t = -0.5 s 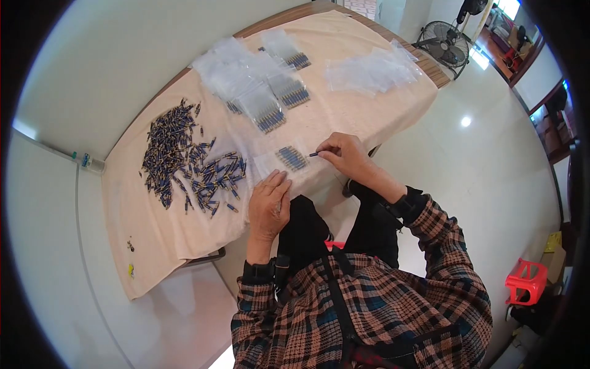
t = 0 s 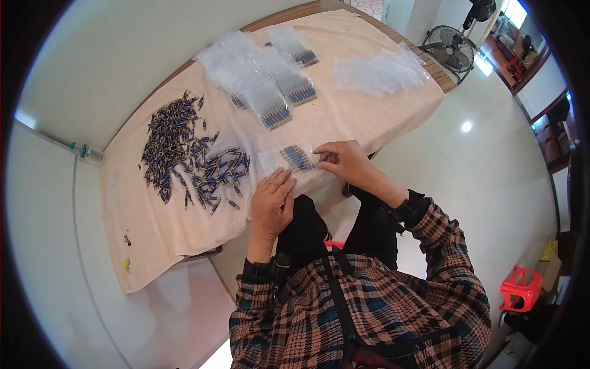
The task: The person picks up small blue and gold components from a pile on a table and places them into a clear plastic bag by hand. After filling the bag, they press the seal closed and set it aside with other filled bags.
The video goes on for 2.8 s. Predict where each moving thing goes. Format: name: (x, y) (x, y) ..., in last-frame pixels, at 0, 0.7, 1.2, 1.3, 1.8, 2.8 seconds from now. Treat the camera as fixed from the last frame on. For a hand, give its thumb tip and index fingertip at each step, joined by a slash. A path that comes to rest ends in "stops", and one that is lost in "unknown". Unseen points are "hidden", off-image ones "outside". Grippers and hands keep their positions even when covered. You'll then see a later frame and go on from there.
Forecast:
left hand: (291, 190)/(294, 181) (288, 192)/(292, 183) (287, 192)/(291, 183) (284, 189)/(288, 180) (285, 136)/(282, 135) (279, 134)/(277, 136)
right hand: (320, 167)/(318, 155) (318, 145)/(315, 133) (313, 148)/(317, 142) (312, 147)/(316, 143) (312, 149)/(315, 146) (311, 142)/(309, 134)

